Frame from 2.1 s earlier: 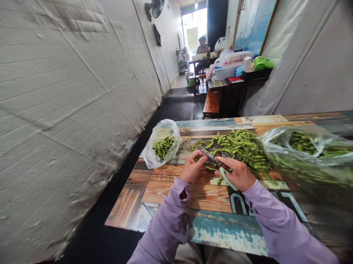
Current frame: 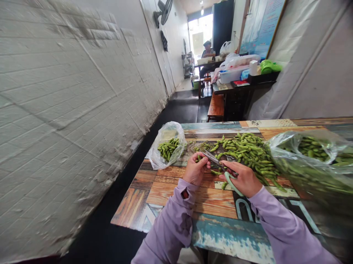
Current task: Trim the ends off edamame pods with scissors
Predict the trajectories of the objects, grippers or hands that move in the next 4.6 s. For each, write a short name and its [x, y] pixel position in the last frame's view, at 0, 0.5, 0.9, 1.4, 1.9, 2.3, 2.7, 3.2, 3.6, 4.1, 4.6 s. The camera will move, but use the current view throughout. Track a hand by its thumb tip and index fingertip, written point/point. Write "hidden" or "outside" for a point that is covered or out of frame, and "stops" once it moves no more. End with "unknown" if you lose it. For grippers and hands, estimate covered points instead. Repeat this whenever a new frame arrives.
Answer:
left hand: [209, 158]/[205, 158] [210, 158]/[206, 157] [209, 158]/[205, 158] [208, 157]/[205, 154] [198, 155]/[205, 151] [200, 156]/[206, 151] [189, 152]/[200, 153] [186, 152]/[201, 154] [194, 151]/[201, 154] [206, 155]/[205, 156] [211, 158]/[209, 161]

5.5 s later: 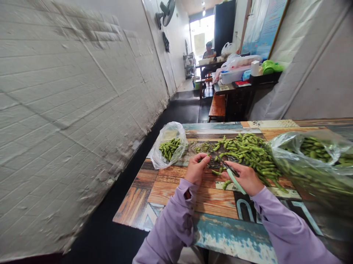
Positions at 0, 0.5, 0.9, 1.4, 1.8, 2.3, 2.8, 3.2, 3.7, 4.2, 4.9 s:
scissors with mint green handles: [227, 168] [226, 167] [223, 167] [223, 168] [223, 168] [230, 166] [234, 158] [236, 158] [239, 156] [236, 159] [229, 167]
left hand: [211, 157]/[209, 158] [206, 157]/[204, 155] [207, 157]/[205, 156] [208, 158]/[206, 156] [208, 158]/[206, 157] [205, 158]/[204, 156] [210, 177]/[207, 180] [214, 183]/[210, 184] [224, 171]/[222, 172] [217, 162]/[216, 164] [211, 157]/[211, 159]
right hand: [224, 174]/[222, 162] [223, 175]/[222, 162] [221, 177]/[220, 163] [221, 178]/[220, 163] [221, 177]/[220, 163] [226, 169]/[225, 158] [229, 164]/[230, 154] [231, 162]/[231, 153] [234, 159]/[233, 151] [230, 162]/[230, 153] [223, 176]/[222, 162]

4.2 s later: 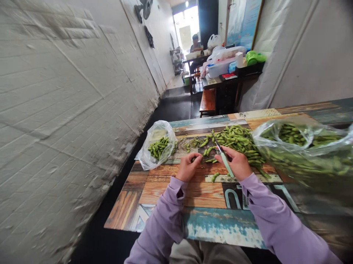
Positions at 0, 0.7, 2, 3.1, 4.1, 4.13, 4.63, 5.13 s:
scissors with mint green handles: [222, 153] [216, 162] [212, 164] [210, 162] [223, 153] [223, 153] [221, 155] [219, 157]
left hand: [203, 158]/[203, 160] [196, 153]/[197, 156] [198, 156]/[199, 157] [193, 154]/[192, 153] [201, 155]/[201, 157] [203, 156]/[204, 158] [210, 161]/[210, 162] [196, 154]/[196, 156]
right hand: [216, 157]/[217, 148] [211, 171]/[210, 157] [210, 171]/[208, 159] [209, 171]/[207, 159] [218, 158]/[218, 148] [218, 158]/[218, 148] [215, 161]/[216, 149] [214, 164]/[214, 152]

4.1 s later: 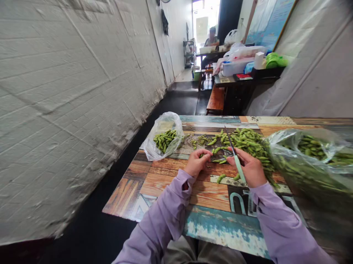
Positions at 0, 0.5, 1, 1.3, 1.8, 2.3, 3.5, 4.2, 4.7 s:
scissors with mint green handles: [234, 154] [232, 156] [228, 157] [229, 159] [237, 154] [231, 154] [221, 162] [241, 150] [234, 154]
handful of green edamame pods: [203, 155] [202, 157] [201, 158] [203, 156] [210, 160] hidden [200, 154] [219, 157] [199, 159]
left hand: [213, 154]/[212, 156] [218, 160]/[218, 162] [207, 151]/[205, 153] [207, 154]/[205, 154] [219, 161]/[219, 163] [223, 179]/[223, 180] [213, 155]/[210, 155] [226, 161]/[224, 159] [208, 154]/[205, 156]
right hand: [228, 159]/[229, 148] [225, 161]/[226, 149] [223, 164]/[224, 151] [223, 164]/[224, 151] [229, 156]/[230, 147] [226, 158]/[227, 148] [217, 172]/[216, 155] [233, 154]/[234, 143] [227, 159]/[227, 147]

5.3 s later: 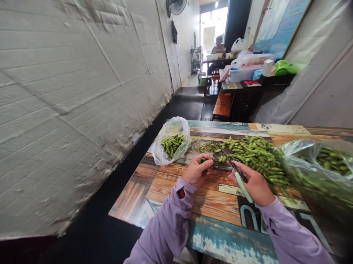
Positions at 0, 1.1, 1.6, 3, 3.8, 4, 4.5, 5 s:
scissors with mint green handles: [235, 169] [231, 174] [230, 173] [228, 170] [228, 171] [227, 171] [228, 169] [236, 163]
handful of green edamame pods: [204, 164] [206, 163] [207, 163] [209, 172] [213, 170] [213, 170] [212, 173] [178, 148]
left hand: [215, 162]/[210, 161] [220, 167]/[216, 167] [221, 168]/[216, 168] [217, 161]/[212, 162] [219, 161]/[217, 162] [220, 161]/[217, 162] [218, 161]/[216, 163] [181, 140]/[180, 139]
right hand: [230, 177]/[229, 162] [229, 184]/[225, 170] [230, 184]/[226, 172] [226, 179]/[226, 163] [225, 180]/[225, 164] [225, 180]/[225, 164] [227, 178]/[225, 165] [234, 171]/[233, 159]

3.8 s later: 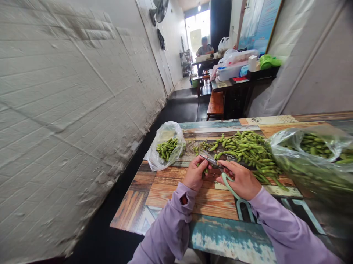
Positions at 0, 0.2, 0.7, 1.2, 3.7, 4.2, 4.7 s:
scissors with mint green handles: [221, 169] [220, 168] [221, 167] [228, 161] hidden hidden hidden
handful of green edamame pods: [205, 169] [205, 170] [204, 172] [171, 152] hidden hidden hidden
left hand: [210, 160]/[209, 161] [210, 161]/[209, 162] [209, 160]/[208, 163] [173, 145]/[172, 144] [232, 162]/[234, 160] [208, 157]/[207, 154] [217, 161]/[215, 161]
right hand: [219, 178]/[218, 163] [219, 178]/[218, 162] [220, 176]/[218, 163] [226, 168]/[225, 157] unknown

